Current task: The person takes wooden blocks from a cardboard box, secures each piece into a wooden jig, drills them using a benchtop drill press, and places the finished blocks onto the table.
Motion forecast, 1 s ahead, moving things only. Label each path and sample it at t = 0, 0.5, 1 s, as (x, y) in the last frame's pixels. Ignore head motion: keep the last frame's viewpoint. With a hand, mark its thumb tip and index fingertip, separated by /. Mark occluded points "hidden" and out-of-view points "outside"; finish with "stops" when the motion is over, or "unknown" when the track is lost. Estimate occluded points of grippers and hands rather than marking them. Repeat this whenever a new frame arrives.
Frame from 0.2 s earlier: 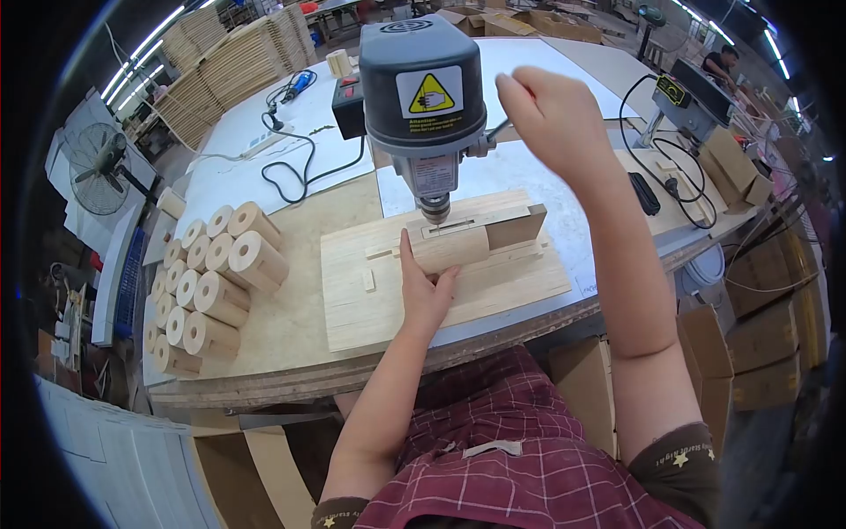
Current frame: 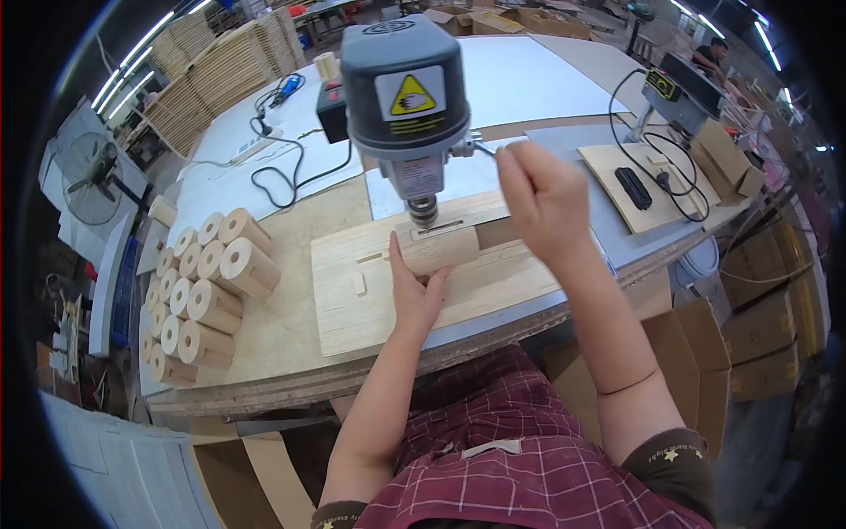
drill press metal feed lever: (489, 152) (489, 181) (473, 108)
right hand: (502, 157)/(513, 177) (492, 217)/(491, 213) (473, 56)/(477, 73)

